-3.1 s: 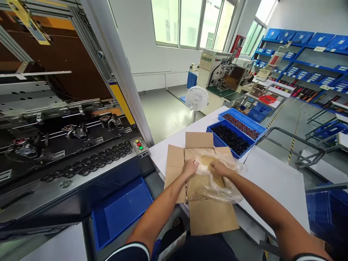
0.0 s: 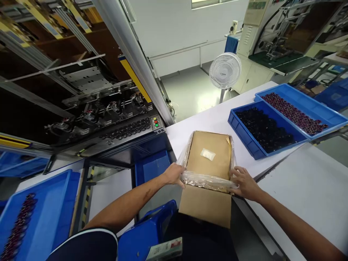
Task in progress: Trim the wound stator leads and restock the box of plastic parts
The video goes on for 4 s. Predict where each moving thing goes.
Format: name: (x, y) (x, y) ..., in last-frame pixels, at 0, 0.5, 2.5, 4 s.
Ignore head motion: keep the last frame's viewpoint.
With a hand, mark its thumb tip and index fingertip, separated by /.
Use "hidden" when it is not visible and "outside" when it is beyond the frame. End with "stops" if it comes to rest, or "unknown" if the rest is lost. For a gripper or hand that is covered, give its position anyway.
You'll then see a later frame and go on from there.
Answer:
brown cardboard box: (208, 167) (210, 163) (207, 148) (185, 117)
clear plastic liner bag: (208, 179) (209, 191) (215, 165) (190, 128)
small white desiccant packet: (208, 154) (208, 154) (208, 154) (184, 108)
left hand: (184, 187)/(181, 176) (186, 190)/(186, 194) unknown
right hand: (227, 190)/(233, 187) (231, 197)/(230, 201) (226, 144)/(232, 138) (221, 158)/(221, 152)

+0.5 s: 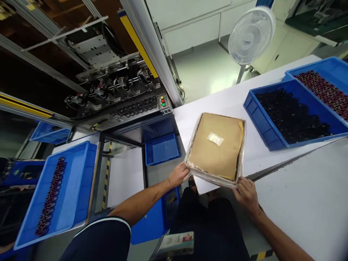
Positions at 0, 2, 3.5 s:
brown cardboard box: (216, 149) (215, 134) (194, 97)
clear plastic liner bag: (212, 176) (222, 152) (199, 110)
small white desiccant packet: (215, 139) (215, 139) (194, 87)
right hand: (235, 186)/(234, 189) (238, 130)/(245, 125) (230, 145)/(230, 139)

